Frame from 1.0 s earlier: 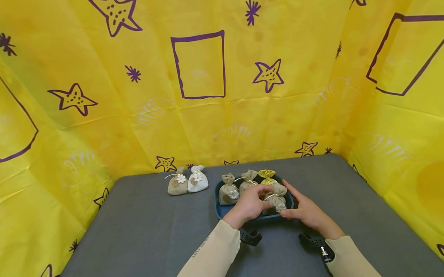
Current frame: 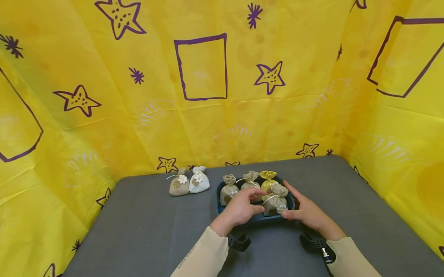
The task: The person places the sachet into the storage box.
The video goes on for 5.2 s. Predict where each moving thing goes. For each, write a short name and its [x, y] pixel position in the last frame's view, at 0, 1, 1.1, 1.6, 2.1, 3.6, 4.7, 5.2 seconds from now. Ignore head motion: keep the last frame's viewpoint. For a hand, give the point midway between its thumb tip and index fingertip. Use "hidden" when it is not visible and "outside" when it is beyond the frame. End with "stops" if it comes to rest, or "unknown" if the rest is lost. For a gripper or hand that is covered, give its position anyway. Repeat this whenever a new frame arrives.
beige sachet with white flower: [179, 185] [179, 185] [179, 185] [179, 185] [179, 185] [192, 203] [201, 213] [198, 208]
left hand: [264, 202] [196, 198] [188, 198] [166, 197] [167, 188] [187, 207] [199, 213] [195, 208]

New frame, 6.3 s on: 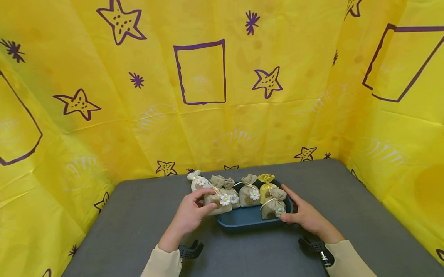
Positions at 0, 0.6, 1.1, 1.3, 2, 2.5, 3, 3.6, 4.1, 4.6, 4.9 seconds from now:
beige sachet with white flower: [219, 200] [246, 200] [250, 203] [251, 204] [249, 207] stops
left hand: [213, 201] [241, 203] [247, 204] [245, 204] [244, 204] [237, 203] [202, 196] [186, 200] [191, 190] [194, 189] [196, 190]

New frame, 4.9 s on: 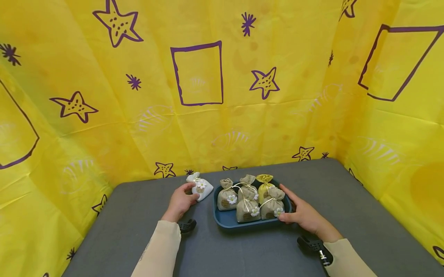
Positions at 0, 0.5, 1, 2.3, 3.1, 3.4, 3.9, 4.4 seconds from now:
white sachet with flower: [202, 189] [205, 194] [196, 201] [202, 202] [199, 195] [207, 193] [224, 198] [229, 202]
left hand: [194, 192] [196, 199] [186, 204] [200, 204] [193, 194] [202, 192] [217, 201] [223, 206]

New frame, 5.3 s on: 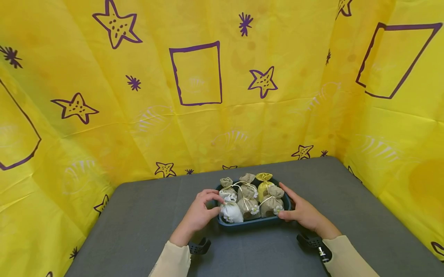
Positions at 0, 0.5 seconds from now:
left hand: [219, 208] [206, 197]

